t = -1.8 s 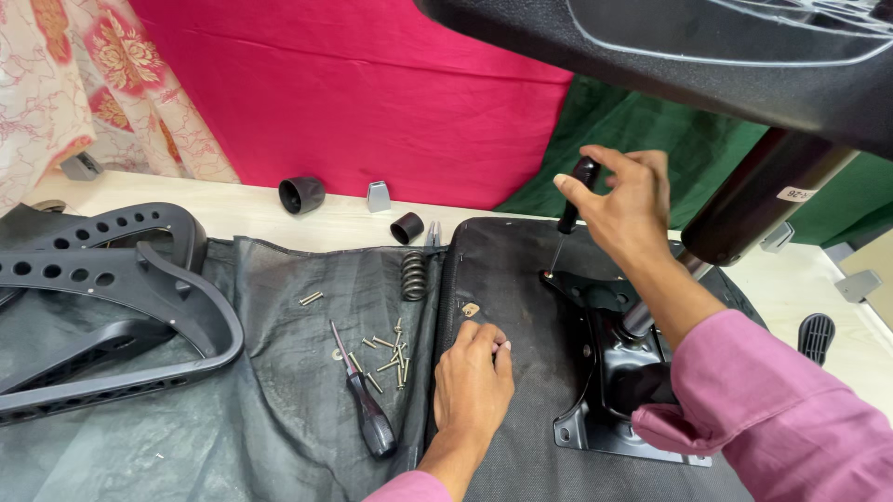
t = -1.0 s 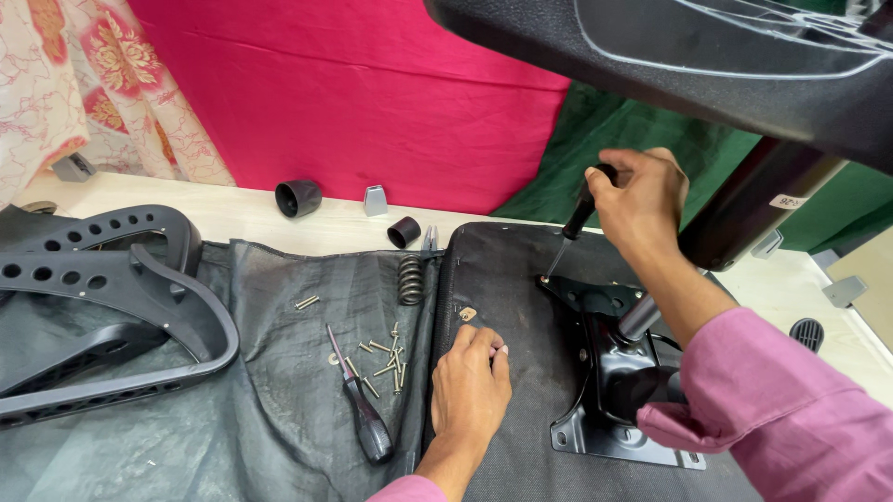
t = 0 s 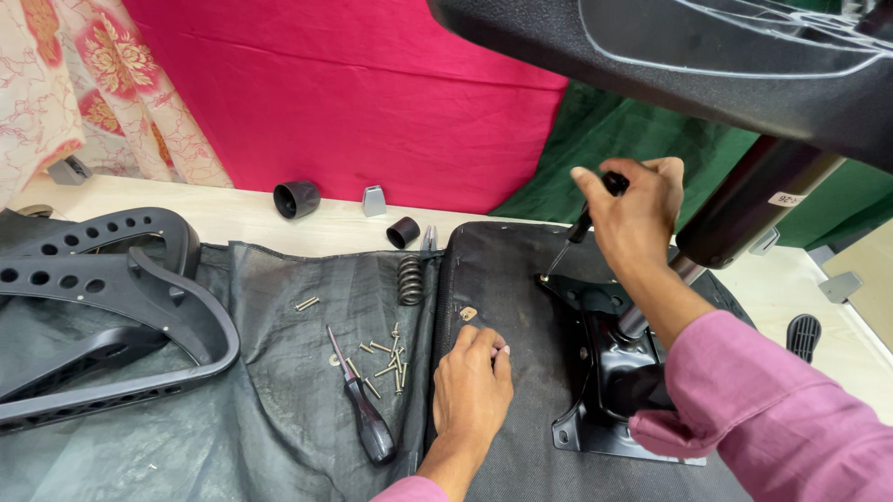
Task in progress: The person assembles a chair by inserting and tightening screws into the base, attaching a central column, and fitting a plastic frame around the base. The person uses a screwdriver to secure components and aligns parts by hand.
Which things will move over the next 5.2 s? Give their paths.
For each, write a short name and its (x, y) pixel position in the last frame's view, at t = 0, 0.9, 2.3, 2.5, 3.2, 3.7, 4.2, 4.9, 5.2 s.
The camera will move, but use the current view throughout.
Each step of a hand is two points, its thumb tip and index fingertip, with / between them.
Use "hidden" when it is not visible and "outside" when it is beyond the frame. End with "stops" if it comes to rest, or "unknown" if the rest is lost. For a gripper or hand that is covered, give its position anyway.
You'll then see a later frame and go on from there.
black-handled screwdriver: (586, 219) (579, 226) (570, 221) stops
left hand: (504, 351)/(499, 352) (554, 301)/(524, 259) (553, 315)/(536, 275) (553, 316)/(537, 277) (558, 299)/(539, 270) (577, 227)/(570, 214) (594, 225)/(584, 207) (597, 222)/(586, 192) (590, 227)/(575, 215)
right hand: (583, 176)/(609, 173) (586, 190)/(602, 175) (572, 179)/(588, 162) (567, 182)/(587, 168) (587, 182)/(583, 156) (580, 180)/(587, 163) (566, 150)/(584, 150) (535, 149)/(572, 171) (564, 117)/(595, 141)

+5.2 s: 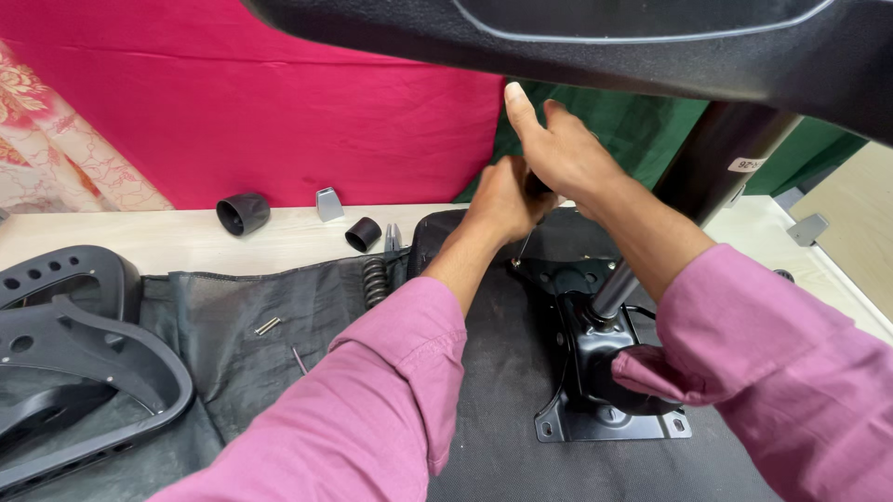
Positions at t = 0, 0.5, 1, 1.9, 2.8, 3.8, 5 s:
black-handled screwdriver: (536, 190) (546, 190) (545, 190) (563, 185) (555, 186) (540, 203) (561, 203)
left hand: (557, 199)/(541, 186) (563, 203)/(547, 179) (558, 206)/(539, 188) (569, 199)/(553, 179) (565, 204)/(555, 182) (526, 247)/(520, 206) (533, 276)/(516, 269)
right hand: (508, 82)/(550, 105) (522, 77)/(546, 100) (523, 82)/(559, 100) (549, 74)/(568, 106) (543, 80)/(578, 108) (535, 173)/(546, 160) (563, 174)/(585, 153)

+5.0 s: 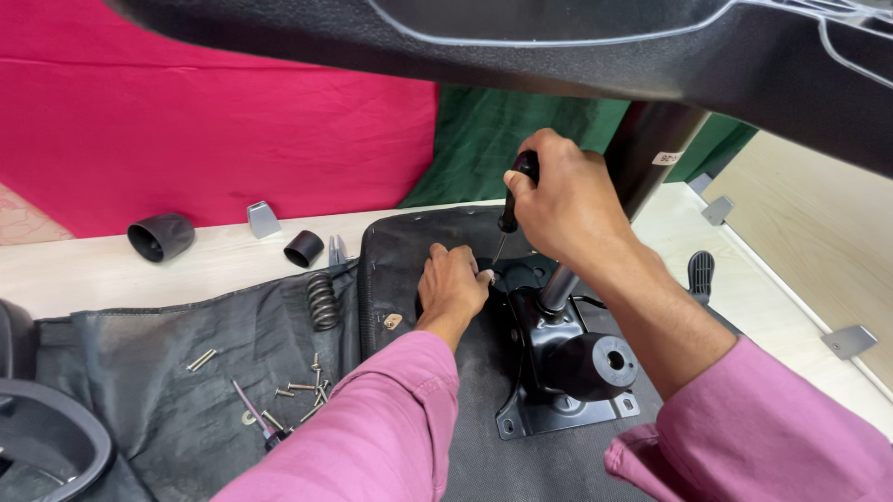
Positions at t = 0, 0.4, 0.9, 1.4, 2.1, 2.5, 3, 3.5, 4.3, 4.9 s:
black-handled screwdriver: (512, 206) (519, 206) (527, 206) (509, 203) (377, 303) (402, 318) (577, 424) (713, 424) (793, 209) (666, 191)
left hand: (490, 278)/(473, 273) (489, 271)/(486, 267) (518, 291)/(488, 267) (494, 261)/(479, 264) (318, 350)/(322, 364) (350, 334)/(350, 350) (445, 349)/(466, 368) (577, 358)/(593, 383) (699, 331)/(672, 319) (635, 261)/(607, 213)
right hand: (512, 177)/(531, 155) (515, 169)/(532, 143) (526, 171)/(544, 148) (515, 169)/(533, 150) (378, 269)/(390, 248) (404, 278)/(420, 241) (597, 379)/(583, 310) (733, 385)/(730, 303) (824, 167)/(834, 127) (663, 169)/(673, 129)

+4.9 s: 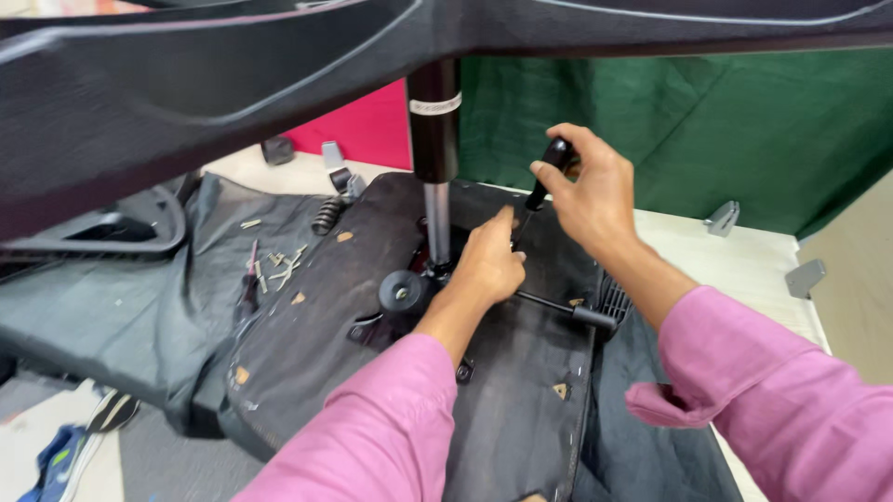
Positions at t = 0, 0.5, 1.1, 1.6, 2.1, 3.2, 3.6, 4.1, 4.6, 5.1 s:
black-handled screwdriver: (540, 190) (531, 184) (525, 185) (525, 184) (523, 185) (521, 187) (516, 184) (521, 182) (518, 177) (519, 171)
left hand: (521, 253)/(512, 205) (487, 259)/(503, 225) (485, 265)/(504, 229) (486, 263)/(506, 226) (487, 261)/(503, 224) (489, 258)/(501, 229) (489, 260)/(502, 230) (494, 262)/(502, 227) (495, 250)/(504, 224) (532, 183)/(511, 169)
right hand: (537, 167)/(554, 134) (528, 163)/(542, 131) (520, 160)/(534, 127) (514, 158)/(529, 124) (509, 156)/(526, 145) (513, 168)/(498, 143) (507, 152)/(494, 133) (518, 149)/(509, 126) (514, 153)/(518, 119) (522, 136)/(520, 122)

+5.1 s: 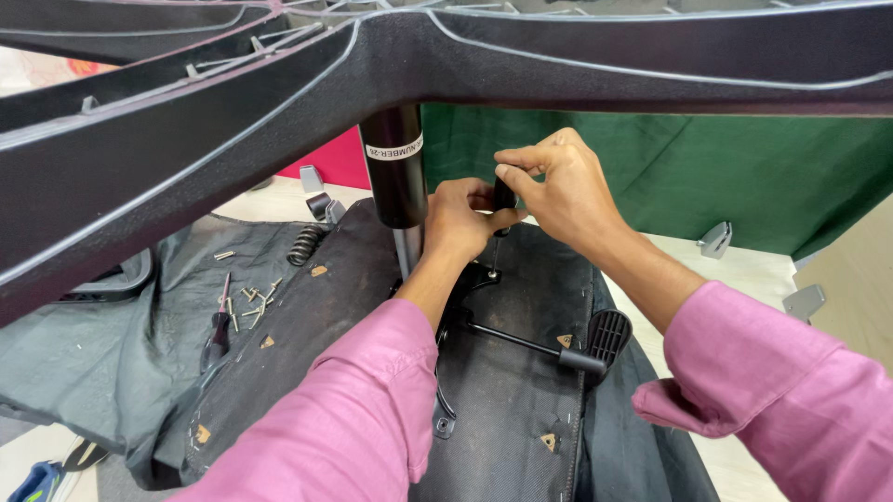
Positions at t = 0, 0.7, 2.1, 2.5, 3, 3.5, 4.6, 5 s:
black-handled screwdriver: (504, 206) (497, 210) hidden (500, 208) (496, 210) (504, 205) (482, 201) (493, 204)
left hand: (517, 218)/(496, 202) (542, 232)/(529, 196) (522, 213)/(502, 188) (514, 216)/(495, 202) (507, 206)/(487, 205) (529, 218)/(493, 201) (492, 203)/(475, 205) (493, 219)/(477, 208)
right hand: (506, 173)/(503, 158) (478, 152)/(503, 133) (437, 139)/(470, 145) (464, 125)/(494, 132) (457, 150)/(472, 156) (473, 120)/(481, 145) (438, 164)/(481, 149) (458, 165)/(499, 163)

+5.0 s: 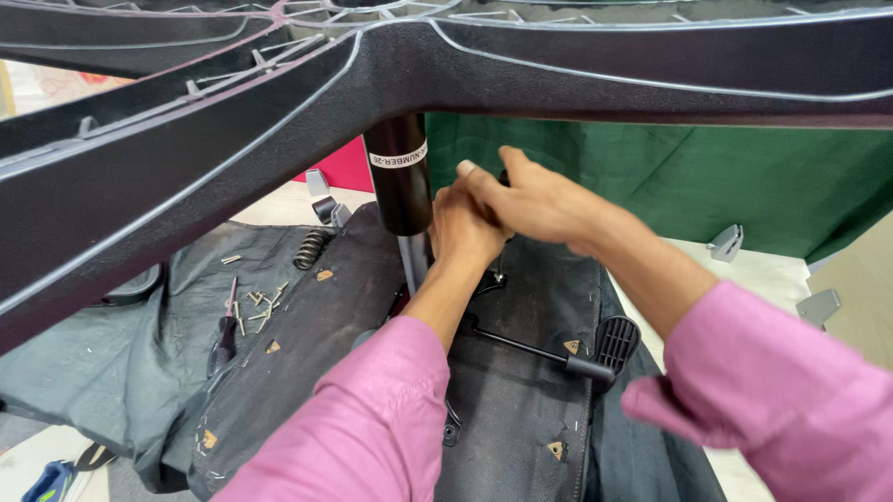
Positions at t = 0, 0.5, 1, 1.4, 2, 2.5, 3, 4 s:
black-handled screwdriver: (502, 209) (511, 208) (506, 205) (512, 204) (504, 208) (512, 211) (521, 227) (639, 236)
metal screw: (498, 278) (504, 274) (505, 277) (507, 279) (501, 278) (497, 283) (491, 281) (480, 267)
left hand: (502, 223)/(487, 212) (532, 225)/(503, 209) (524, 221)/(500, 208) (540, 207)/(519, 191) (524, 222)/(504, 214) (528, 235)/(503, 212) (508, 305)/(484, 278) (503, 255)/(500, 274)
right hand: (467, 171)/(508, 167) (496, 137)/(512, 165) (483, 140)/(521, 142) (491, 131)/(528, 137) (480, 145)/(516, 143) (498, 174)/(513, 151) (525, 187)/(546, 155) (689, 119)/(685, 142)

